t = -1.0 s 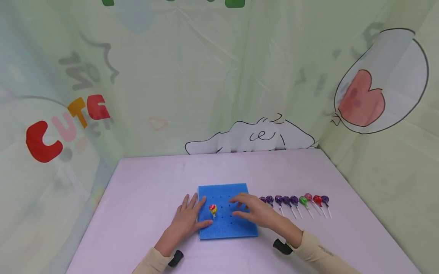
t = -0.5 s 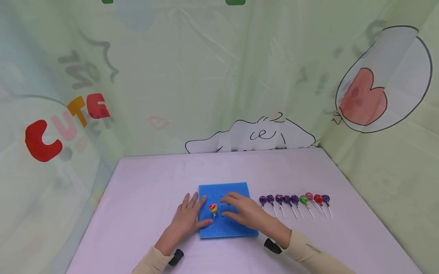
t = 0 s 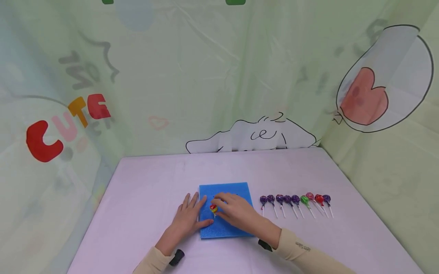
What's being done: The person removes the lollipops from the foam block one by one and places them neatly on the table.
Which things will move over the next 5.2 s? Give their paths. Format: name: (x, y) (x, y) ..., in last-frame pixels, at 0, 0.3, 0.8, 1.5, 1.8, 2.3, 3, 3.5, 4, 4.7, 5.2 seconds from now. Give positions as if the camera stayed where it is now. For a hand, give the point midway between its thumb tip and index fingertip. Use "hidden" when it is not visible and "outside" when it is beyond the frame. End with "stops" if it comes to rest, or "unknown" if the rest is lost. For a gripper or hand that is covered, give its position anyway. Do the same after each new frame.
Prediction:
yellow and red wrapped lollipop: (214, 209) (214, 210) (214, 209) (219, 203) (223, 201) (233, 199) (247, 195) (256, 194) (264, 193) (275, 194) (283, 193)
right hand: (224, 209) (223, 208) (223, 207) (228, 201) (233, 201) (242, 198) (257, 194) (266, 192) (274, 191) (285, 192) (292, 191)

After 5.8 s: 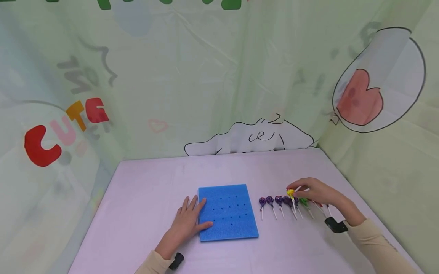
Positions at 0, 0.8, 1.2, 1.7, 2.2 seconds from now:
yellow and red wrapped lollipop: (291, 193) (308, 196) (318, 193) (335, 191) (337, 200)
right hand: (300, 192) (316, 195) (327, 192) (343, 191) (345, 198)

